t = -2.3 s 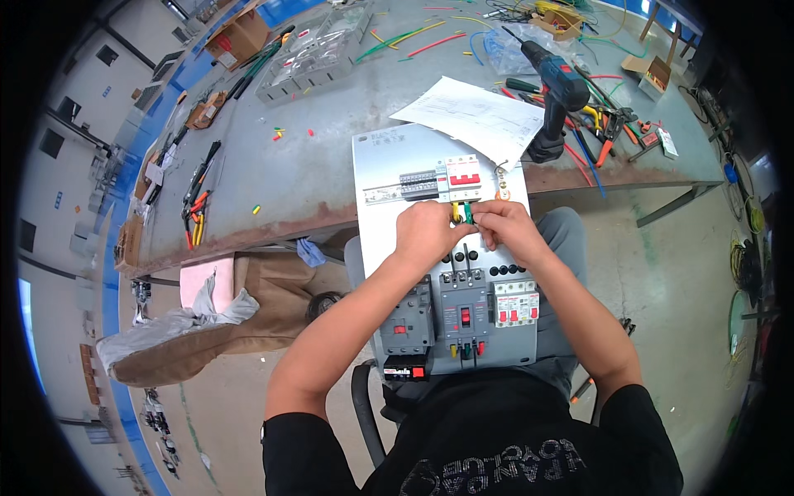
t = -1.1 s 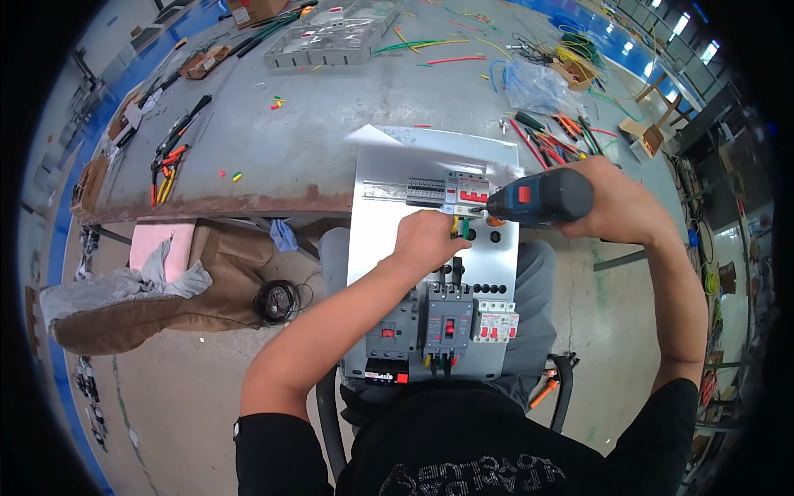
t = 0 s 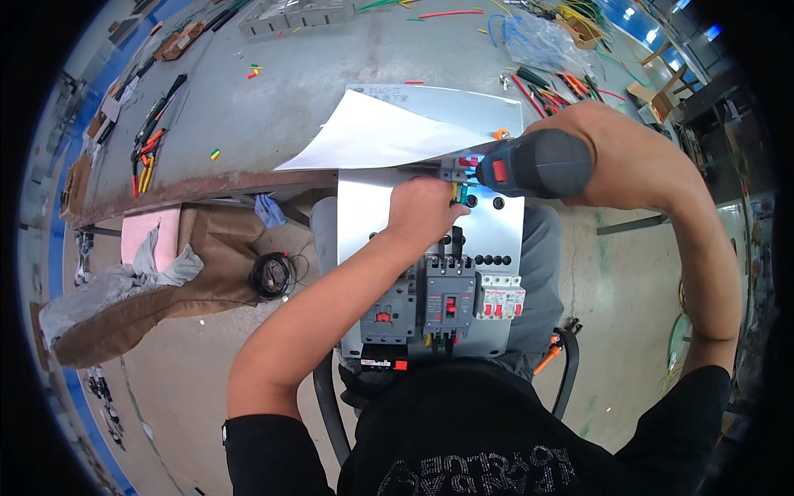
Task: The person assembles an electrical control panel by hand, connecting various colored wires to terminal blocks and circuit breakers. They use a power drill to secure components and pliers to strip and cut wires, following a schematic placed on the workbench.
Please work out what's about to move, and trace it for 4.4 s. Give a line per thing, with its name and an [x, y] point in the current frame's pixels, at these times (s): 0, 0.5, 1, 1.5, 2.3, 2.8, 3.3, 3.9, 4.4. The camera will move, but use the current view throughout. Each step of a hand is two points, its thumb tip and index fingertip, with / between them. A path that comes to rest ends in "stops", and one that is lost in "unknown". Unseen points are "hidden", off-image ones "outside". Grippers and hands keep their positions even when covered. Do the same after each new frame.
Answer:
blue and black cordless drill: [536, 164] [527, 169] [520, 178] [510, 178] [553, 154] [603, 112] [561, 112] [561, 107] [552, 117]
white schematic sheet: [378, 136] [378, 136] [378, 136] [378, 136] [378, 136] [378, 136] [378, 136] [405, 132] [475, 46]
left hand: [464, 212]/[444, 205] [463, 212]/[442, 204] [452, 197]/[450, 204] [445, 189]/[438, 199] [447, 188]/[439, 198] [450, 182]/[456, 190] [445, 184]/[426, 203] [449, 194]/[434, 200] [508, 95]/[507, 67]
right hand: [559, 189]/[546, 157] [556, 191]/[536, 168] [561, 197]/[548, 177] [561, 189]/[549, 180] [590, 194]/[578, 160] [588, 113]/[590, 109] [540, 126]/[552, 117] [554, 137]/[565, 120] [563, 151]/[565, 127]

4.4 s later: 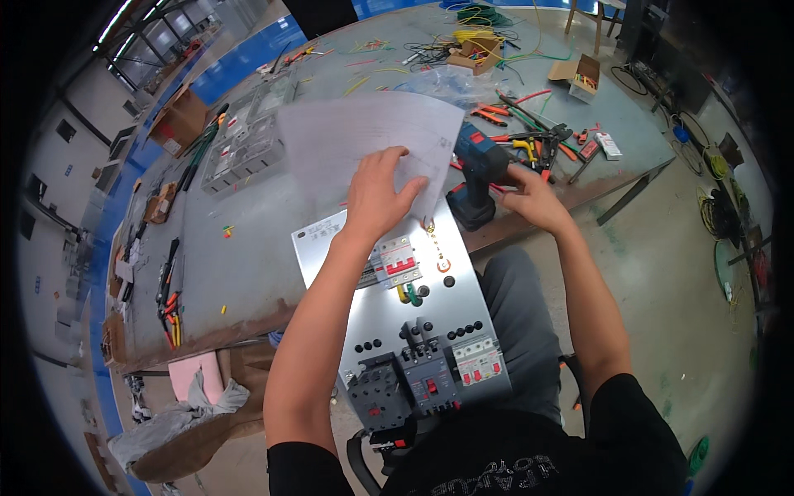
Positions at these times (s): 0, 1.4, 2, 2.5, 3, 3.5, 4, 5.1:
white schematic sheet: [372, 149] [409, 180] stops
pair of red wires: hidden [393, 231] [424, 298] [427, 329] [426, 339] [420, 330] [397, 317] [436, 347]
left hand: [417, 181]/[405, 153] [393, 268]/[425, 254] [420, 322]/[421, 288] [427, 348]/[426, 316] [405, 350]/[402, 335] [402, 339]/[396, 338] [386, 324]/[379, 325] [414, 345]/[420, 331]
right hand: [496, 198]/[492, 170] [469, 279]/[452, 273] [442, 271]/[432, 296] [452, 309]/[445, 327] [450, 340]/[449, 326] [443, 328]/[459, 322] [422, 317]/[435, 311] [399, 281]/[369, 336]

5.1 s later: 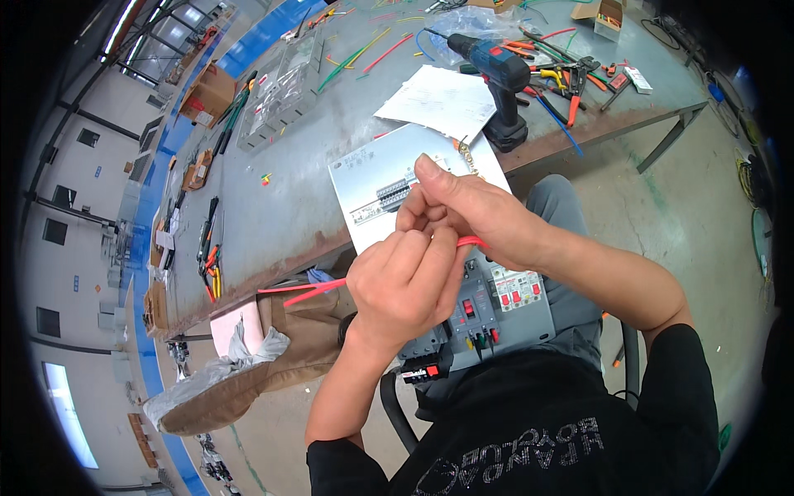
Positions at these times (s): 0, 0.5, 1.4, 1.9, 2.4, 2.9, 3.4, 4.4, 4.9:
pair of red wires: [466, 242] [463, 245] [458, 249] [469, 154] [449, 154] [445, 172] [460, 212] stops
left hand: [445, 246]/[450, 226] [456, 248]/[454, 229] [448, 267]/[453, 241] [474, 186]/[476, 165] [459, 184]/[458, 168] [460, 199]/[456, 182] [467, 224]/[467, 210] [456, 219]/[455, 221] [457, 230]/[454, 207]
right hand: [422, 161]/[398, 235] [443, 170]/[416, 253] [478, 229]/[504, 256] [487, 184]/[474, 160] [460, 185]/[455, 173] [461, 203]/[457, 188] [471, 229]/[462, 215] [460, 213]/[460, 224] [462, 211]/[462, 216]

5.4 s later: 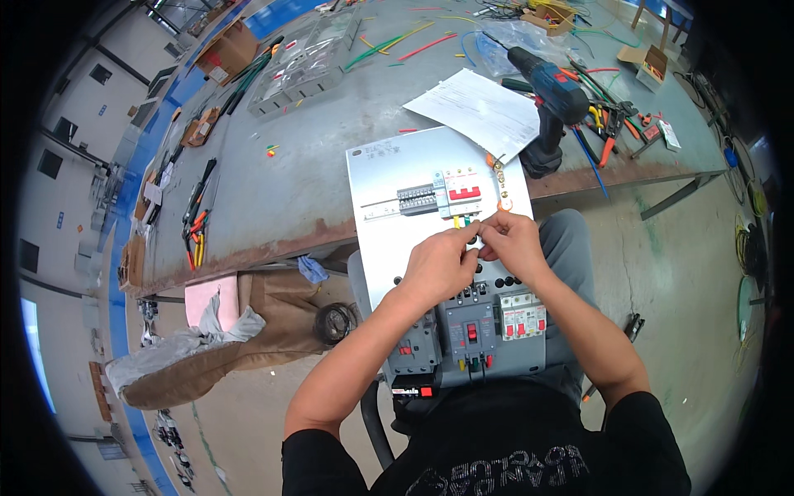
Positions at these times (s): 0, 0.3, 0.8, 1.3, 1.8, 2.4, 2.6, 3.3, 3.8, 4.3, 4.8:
blue and black cordless drill: [555, 98] [555, 98] [555, 98] [555, 98] [555, 98] [548, 85] [582, 89] [582, 170] [571, 174] [592, 186] [588, 253]
left hand: [470, 253]/[477, 226] [473, 254]/[479, 223] [473, 252]/[456, 244] [474, 244]/[468, 181] [477, 234]/[470, 173] [478, 229]/[473, 176] [481, 231]/[475, 178] [482, 227]/[477, 175] [483, 227]/[477, 175] [493, 238]/[474, 167] [547, 289]/[538, 251]
right hand: [481, 226]/[480, 233] [483, 226]/[483, 233] [485, 230]/[482, 233] [482, 231]/[478, 230] [490, 230]/[481, 229] [534, 99]/[533, 90] [572, 128]/[568, 100] [604, 209]/[570, 157] [596, 206]/[561, 169] [606, 227]/[574, 177] [595, 285]/[545, 170]

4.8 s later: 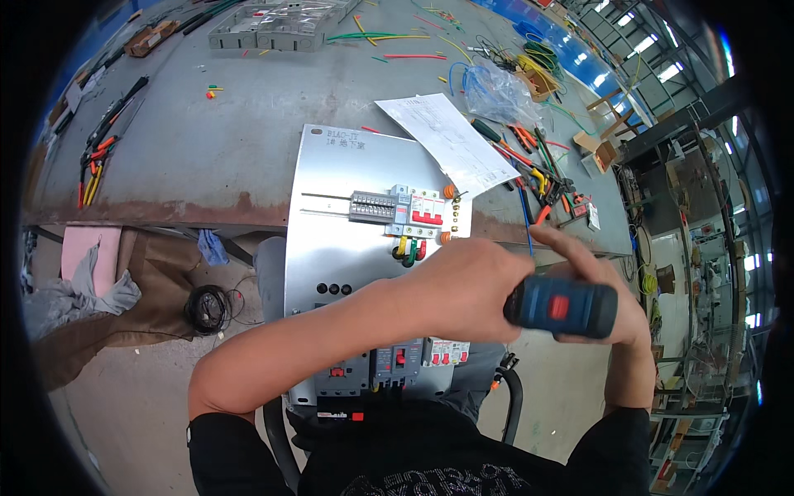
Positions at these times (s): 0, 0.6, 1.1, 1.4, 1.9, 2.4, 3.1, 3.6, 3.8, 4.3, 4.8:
blue and black cordless drill: [558, 308] [549, 324] [543, 263] [525, 246] [512, 242] [504, 252] [502, 256] [635, 167] [653, 206] [607, 211] [593, 195]
left hand: [506, 329]/[505, 296] [492, 347]/[501, 302] [423, 261]/[451, 192] [423, 249]/[447, 194] [421, 248]/[445, 197] [420, 244]/[445, 203] [419, 247]/[447, 202] [392, 259]/[425, 194] [391, 260]/[418, 192] [397, 255]/[413, 192] [401, 250]/[413, 190]
right hand: [552, 332]/[537, 230] [548, 329]/[526, 233] [558, 292]/[536, 241] [547, 284]/[523, 227] [537, 269]/[515, 223] [526, 276]/[508, 225] [521, 273]/[504, 238] [601, 206]/[601, 174] [624, 203]/[624, 193] [592, 200]/[592, 200] [573, 190]/[575, 187]

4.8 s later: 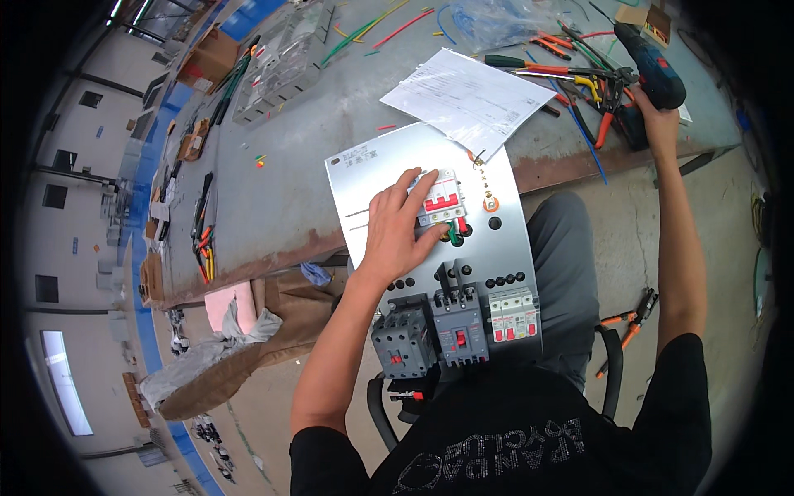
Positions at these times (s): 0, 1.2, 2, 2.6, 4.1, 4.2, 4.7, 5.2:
blue and black cordless drill: [654, 83] [618, 45] stops
left hand: [447, 233]/[432, 174] [442, 239]/[434, 174] [447, 225]/[439, 172] [443, 223]/[437, 171] [451, 237]/[432, 168] [451, 236]/[432, 167] [445, 234]/[430, 168] [404, 247]/[398, 233]
right hand: [634, 84]/[636, 79] [605, 162]/[606, 157] [465, 236]/[470, 235] [484, 231]/[484, 230] [456, 225]/[458, 234] [456, 225]/[458, 234] [464, 224]/[459, 229] [531, 219]/[529, 220]

